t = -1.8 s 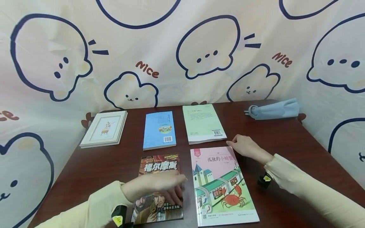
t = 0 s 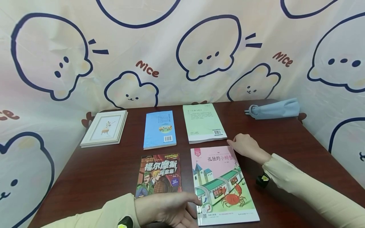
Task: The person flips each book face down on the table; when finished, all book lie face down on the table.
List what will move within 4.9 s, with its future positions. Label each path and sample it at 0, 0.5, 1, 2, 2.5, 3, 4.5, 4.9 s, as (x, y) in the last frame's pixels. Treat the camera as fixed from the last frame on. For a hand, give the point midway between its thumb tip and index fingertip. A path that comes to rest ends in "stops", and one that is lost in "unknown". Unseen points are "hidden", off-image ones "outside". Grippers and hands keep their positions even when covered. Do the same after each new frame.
right hand: (228, 146) (227, 146) (226, 142) (221, 144) (220, 147) (221, 146) stops

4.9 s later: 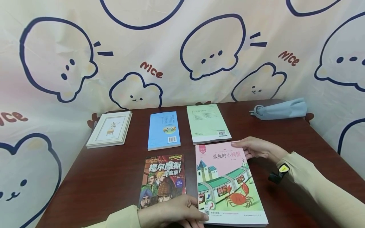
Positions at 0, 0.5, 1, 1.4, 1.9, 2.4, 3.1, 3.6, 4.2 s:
pink book with a crab on the cover: (227, 181) (226, 180) (225, 179) (224, 178) (221, 176) (220, 172) (218, 170) stops
left hand: (204, 217) (203, 216) (203, 215) (203, 213) (202, 211) (201, 205) (198, 203) (197, 200) (194, 201)

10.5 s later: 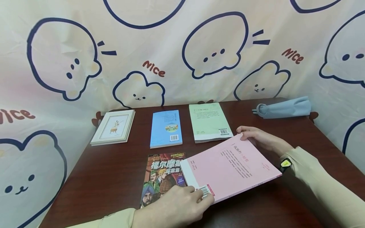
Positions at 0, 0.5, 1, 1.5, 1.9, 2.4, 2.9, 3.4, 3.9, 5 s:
pink book with a crab on the cover: (230, 167) (229, 167) (226, 168) (222, 171) (223, 173) (224, 172) (225, 173) (224, 175) (224, 177) (226, 178)
left hand: (203, 203) (204, 203) (202, 205) (204, 214) (210, 216) (212, 213) (212, 213) (212, 216) (208, 192) (194, 165)
right hand: (236, 137) (235, 137) (236, 138) (235, 141) (231, 143) (229, 142) (229, 144) (228, 145) (239, 137) (261, 159)

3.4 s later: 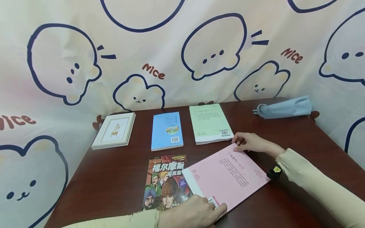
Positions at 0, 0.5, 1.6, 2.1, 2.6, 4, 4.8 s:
pink book with a crab on the cover: (226, 177) (226, 179) (229, 180) (228, 180) (227, 180) (229, 182) (232, 182)
left hand: (215, 218) (211, 194) (196, 167) (196, 168) (196, 173) (200, 190) (203, 191)
right hand: (229, 146) (240, 138) (263, 159) (261, 159) (260, 153) (250, 143) (248, 139)

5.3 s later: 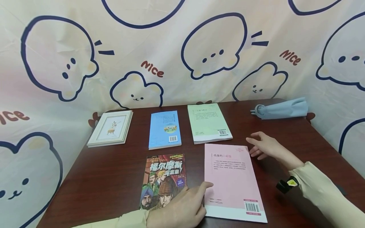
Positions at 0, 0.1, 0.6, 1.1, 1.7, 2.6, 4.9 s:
left hand: (205, 195) (206, 196) (209, 198) (209, 198) (209, 198) (191, 183) (129, 203)
right hand: (245, 136) (245, 136) (243, 137) (242, 137) (241, 137) (247, 130) (178, 151)

